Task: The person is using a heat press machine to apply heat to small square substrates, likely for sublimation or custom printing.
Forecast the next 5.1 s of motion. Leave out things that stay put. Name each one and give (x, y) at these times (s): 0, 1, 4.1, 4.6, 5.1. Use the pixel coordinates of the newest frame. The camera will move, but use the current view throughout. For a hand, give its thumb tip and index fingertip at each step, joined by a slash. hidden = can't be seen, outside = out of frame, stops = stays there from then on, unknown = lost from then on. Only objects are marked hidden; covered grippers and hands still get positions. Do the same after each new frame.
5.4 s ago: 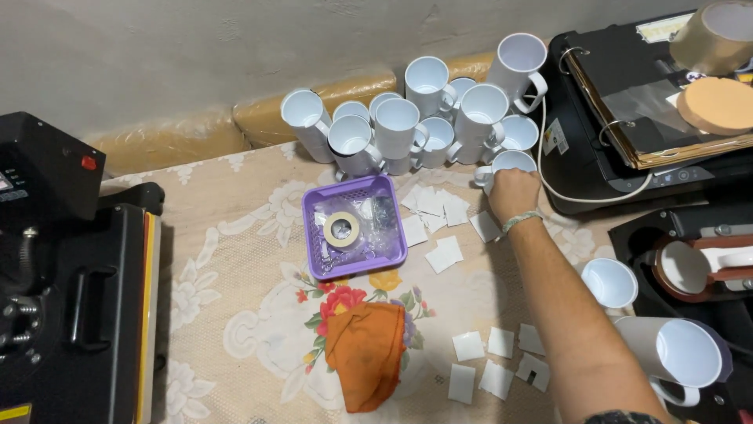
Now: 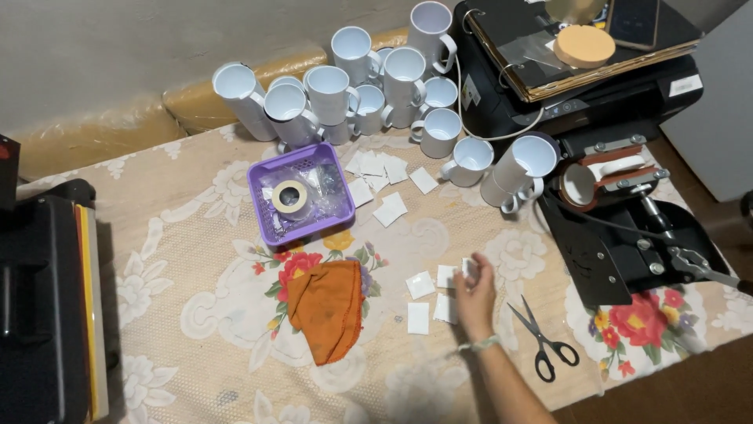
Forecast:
right hand: (454, 273)/(472, 256) (302, 378)/(300, 372) (396, 310)/(378, 285) (277, 324)/(286, 329) (156, 398)/(145, 388)

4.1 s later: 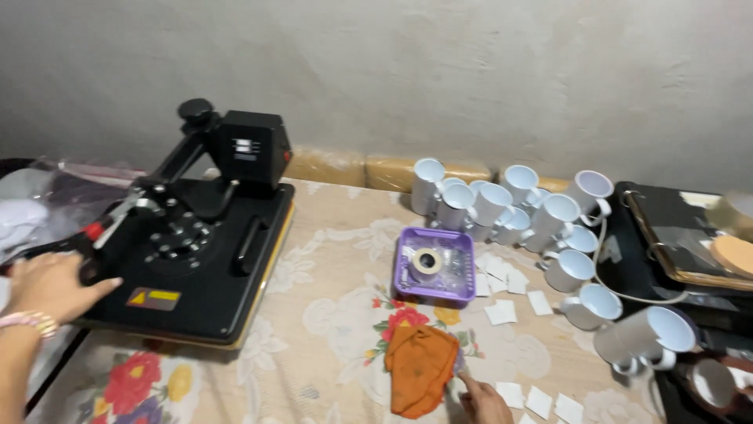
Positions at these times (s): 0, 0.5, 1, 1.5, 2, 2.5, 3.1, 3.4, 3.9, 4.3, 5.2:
left hand: (121, 281)/(88, 279) (113, 284)/(92, 275) (116, 286)/(106, 263) (121, 296)/(86, 248) (123, 292)/(110, 253) (128, 299)/(116, 253) (116, 295)/(110, 253) (122, 300)/(111, 253) (120, 293)/(107, 250) (113, 291)/(94, 252) (116, 292)/(98, 249)
right hand: (465, 405)/(457, 372) (382, 350)/(386, 358) (257, 359)/(256, 346) (232, 249)/(258, 224) (256, 242)/(274, 224) (259, 240)/(284, 224) (261, 240)/(274, 233) (261, 239)/(278, 231) (261, 239)/(280, 227) (262, 238)/(280, 228) (256, 238)/(276, 223)

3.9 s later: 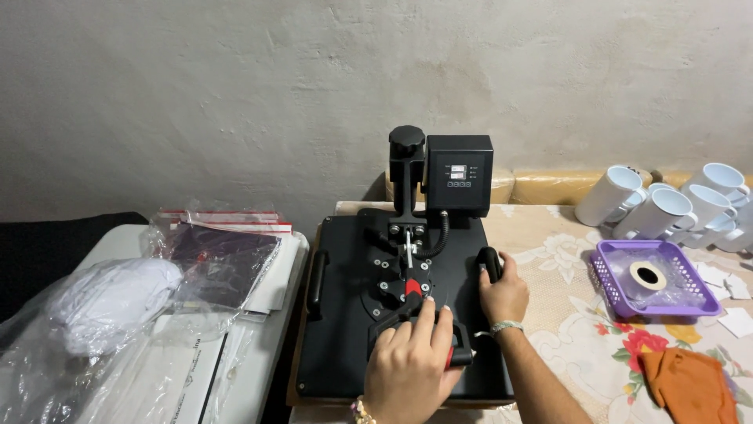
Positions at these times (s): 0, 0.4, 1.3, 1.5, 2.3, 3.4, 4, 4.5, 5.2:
left hand: (466, 360)/(447, 310) (482, 360)/(443, 314) stops
right hand: (484, 270)/(500, 254) (483, 270)/(500, 256) (484, 271)/(505, 251) (484, 270)/(501, 253) (483, 271)/(492, 263) stops

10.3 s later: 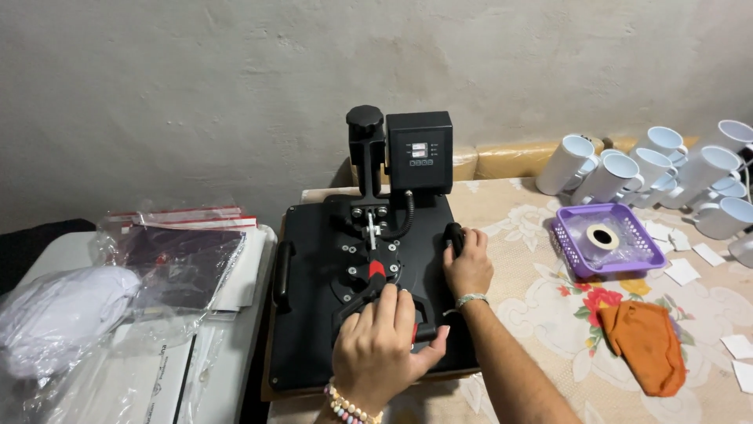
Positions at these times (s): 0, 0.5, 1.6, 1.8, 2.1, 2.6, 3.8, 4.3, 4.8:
left hand: (443, 325)/(404, 296) (434, 321)/(400, 295) (355, 314)/(339, 318) (355, 317)/(338, 320) (364, 321)/(347, 320) (350, 330)/(339, 319) (348, 335)/(339, 327) (363, 331)/(352, 323) (427, 333)/(398, 297)
right hand: (448, 246)/(459, 234) (447, 252)/(454, 229) (453, 306)/(453, 255) (452, 310)/(450, 257) (452, 312)/(449, 258) (456, 309)/(448, 260) (457, 302)/(446, 260) (457, 287)/(443, 260) (464, 318)/(462, 257)

